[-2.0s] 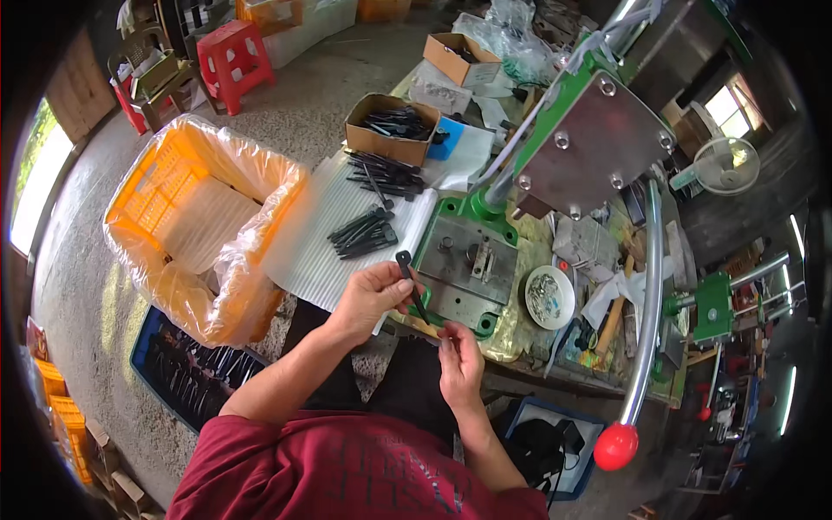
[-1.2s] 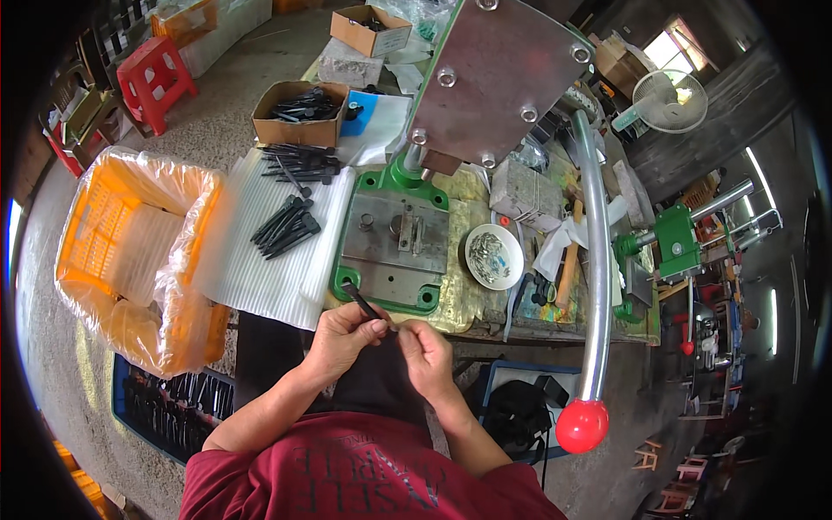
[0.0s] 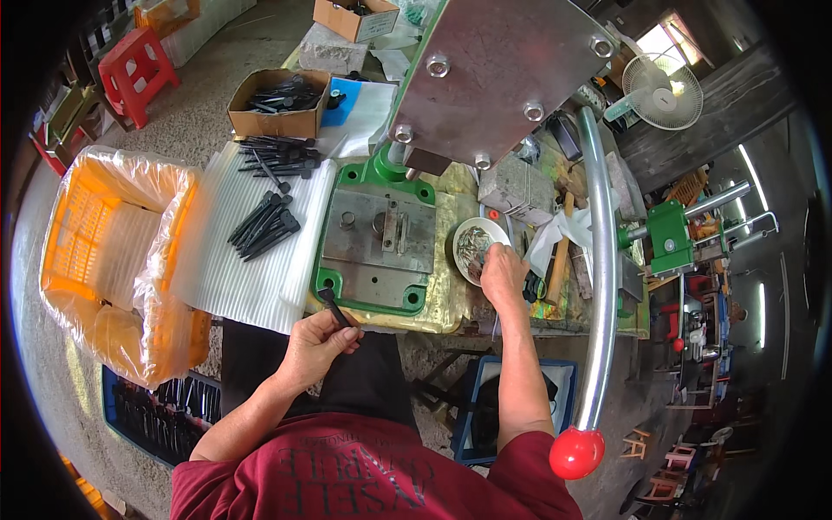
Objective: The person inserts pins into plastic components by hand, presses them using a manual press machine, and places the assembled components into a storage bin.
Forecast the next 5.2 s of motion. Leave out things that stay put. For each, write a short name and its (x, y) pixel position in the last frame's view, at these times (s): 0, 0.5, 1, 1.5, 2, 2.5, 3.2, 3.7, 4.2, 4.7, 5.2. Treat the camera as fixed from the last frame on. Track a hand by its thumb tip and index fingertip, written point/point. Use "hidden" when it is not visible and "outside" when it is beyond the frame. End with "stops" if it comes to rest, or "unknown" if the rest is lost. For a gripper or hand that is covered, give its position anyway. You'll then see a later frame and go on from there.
black plastic stick with a rounded head: (337, 312) (339, 315) (341, 316) (348, 302) (345, 295) (344, 300) (343, 300) (337, 285) (364, 195) (374, 197) (389, 206)
left hand: (353, 329)/(357, 327) (355, 331)/(359, 329) (358, 331)/(360, 330) (364, 316)/(368, 313) (359, 307)/(368, 302) (363, 314)/(369, 312) (360, 312)/(366, 308) (354, 294)/(362, 293) (376, 206)/(377, 201) (379, 207)/(380, 203) (385, 215)/(376, 212)
right hand: (493, 257)/(495, 256) (495, 258)/(496, 254) (499, 260)/(498, 255) (460, 283)/(468, 272) (390, 327)/(402, 312) (389, 330)/(401, 317) (387, 325)/(399, 315) (393, 311)/(402, 297) (406, 326)/(408, 315) (412, 330)/(414, 322) (553, 342)/(545, 336)

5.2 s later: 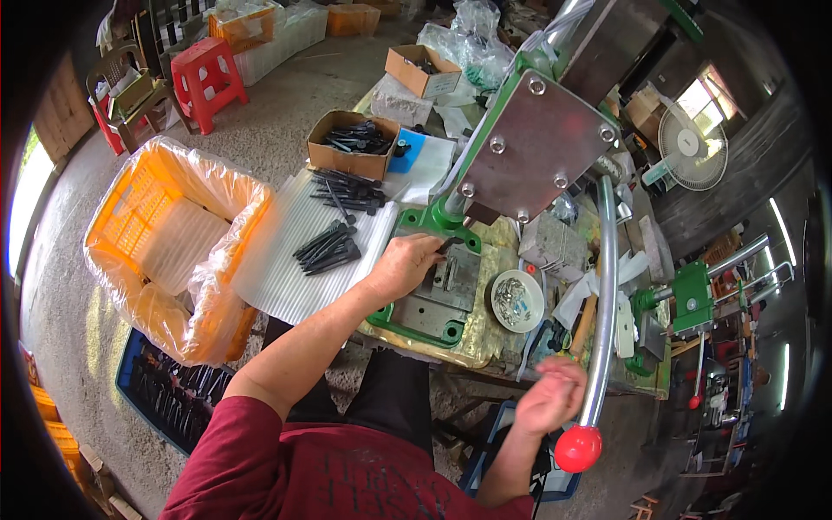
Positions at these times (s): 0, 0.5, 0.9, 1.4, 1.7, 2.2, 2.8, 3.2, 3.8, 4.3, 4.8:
black plastic stick with a rounded head: (443, 248) (451, 244) (454, 241) (457, 246) (454, 243) (444, 227) (390, 229) (371, 240) (344, 225) (330, 239) hidden
steel press lever with a red ball knob: (608, 305) (608, 314) (603, 308) (569, 279) (564, 279) (606, 317) (612, 298) stops
left hand: (439, 255)/(432, 251) (443, 254)/(448, 243) (446, 253)/(448, 245) (451, 257)/(446, 250) (446, 256)/(447, 246) (441, 243)/(440, 235) (403, 238)/(410, 239) (387, 248)/(394, 248) (345, 245)/(344, 234) (333, 263)/(328, 254) (332, 222)/(338, 211)
right hand: (570, 378)/(564, 371) (589, 512)/(586, 471) (605, 498)/(579, 459) (477, 374)/(488, 387) (481, 381)/(492, 386) (624, 486)/(625, 440) (527, 391)/(515, 385) (478, 383)/(467, 381) (470, 380)/(460, 379) (465, 375)/(453, 376) (458, 369)/(448, 371)

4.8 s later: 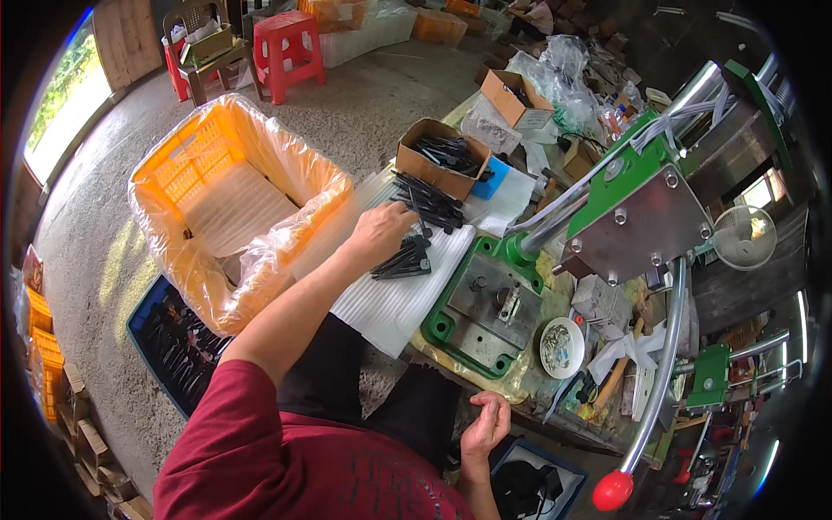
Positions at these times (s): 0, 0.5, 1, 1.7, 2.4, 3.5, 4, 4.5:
black plastic stick with a rounded head: (419, 214) (438, 276) (459, 346) (442, 348) (440, 357) (439, 358) (437, 357) hidden
left hand: (404, 229)/(413, 220) (414, 214)/(427, 209) (462, 342)/(462, 340) (457, 368)/(462, 366) (453, 373)/(455, 374) stops
right hand: (495, 401)/(484, 400) (486, 403)/(473, 402) (468, 387)/(468, 375) (549, 375)/(548, 373) (561, 356)/(560, 354) (565, 360)/(566, 355) (566, 356)/(568, 350) (558, 357)/(558, 354)

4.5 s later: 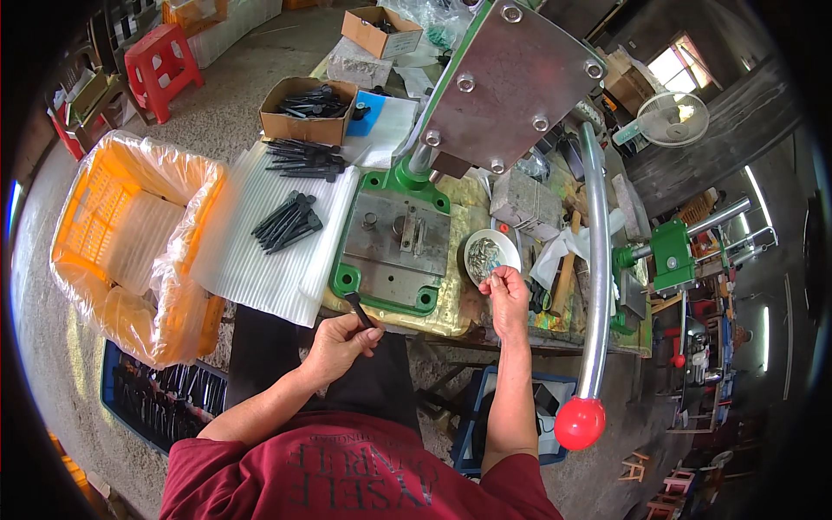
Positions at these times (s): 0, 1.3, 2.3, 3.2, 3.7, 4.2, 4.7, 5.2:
black plastic stick with a rounded head: hidden (366, 320) (368, 319) (373, 318) (438, 291) (434, 296) (426, 301) (387, 284)
small metal pin: hidden hidden hidden (465, 295) (449, 301) (442, 304) (433, 308) (424, 313)
right hand: (493, 274)/(492, 270) (450, 294)/(449, 288) (470, 288)/(469, 282) (474, 287)/(472, 285) (457, 300)/(456, 298) (448, 305)/(444, 303) (438, 311)/(436, 315) (434, 310)/(427, 314)

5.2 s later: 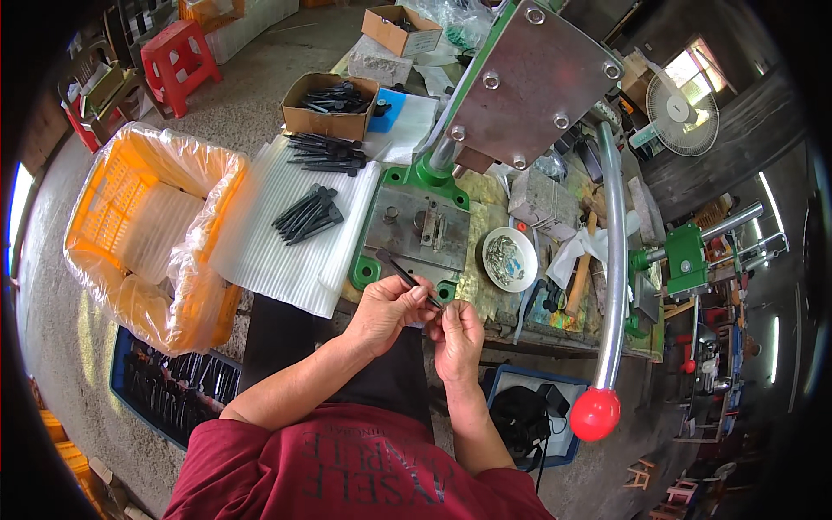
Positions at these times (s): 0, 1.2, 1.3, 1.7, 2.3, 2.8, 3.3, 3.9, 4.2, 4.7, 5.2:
black plastic stick with a rounded head: (407, 278) (404, 284) (403, 283) (399, 276) (410, 199) (419, 201) (435, 205) (438, 198) (433, 200) (440, 202) (444, 193)
steel press lever with a red ball knob: (618, 257) (618, 257) (618, 257) (618, 257) (618, 257) (618, 257) (618, 257) (643, 272) (635, 246) (569, 236) (625, 258)
left hand: (419, 289)/(426, 286) (419, 297)/(425, 292) (420, 297)/(426, 293) (416, 288)/(420, 282) (418, 208)/(419, 204) (424, 209)/(423, 204) (430, 215)/(431, 207) (431, 210)/(428, 204) (431, 209)/(426, 205) (432, 214)/(427, 208) (437, 205)/(432, 200)
right hand: (453, 305)/(446, 309) (446, 303)/(440, 309) (445, 303)/(439, 308) (441, 294)/(438, 297) (460, 311)/(452, 313) (461, 315)/(455, 316) (584, 361)/(571, 348) (620, 497)/(590, 438) (640, 484)/(604, 435) (480, 366)/(494, 365) (570, 474)/(562, 424)

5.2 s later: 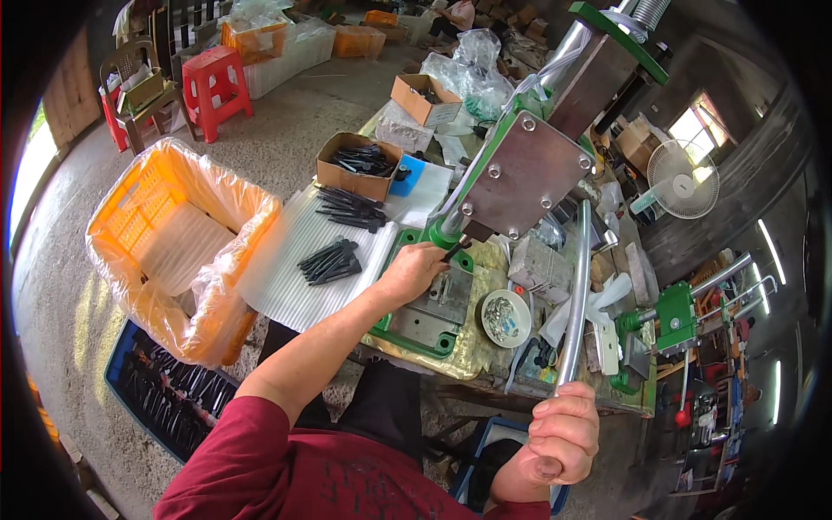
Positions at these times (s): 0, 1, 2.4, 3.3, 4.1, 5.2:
black plastic stick with a rounded head: (450, 255) (369, 243) hidden hidden hidden hidden
black plastic stick with a rounded head: hidden hidden hidden (383, 283) (392, 383) (391, 382)
left hand: (443, 265)/(439, 261) (384, 258)/(389, 260) (330, 221)/(333, 212) (360, 295)/(365, 289) (396, 396)/(396, 381) (390, 397)/(392, 393)
right hand: (542, 477)/(537, 442) (481, 373)/(473, 366) (460, 371)/(451, 368) (447, 365)/(441, 358) (429, 371)/(429, 369) (513, 323)/(512, 321)

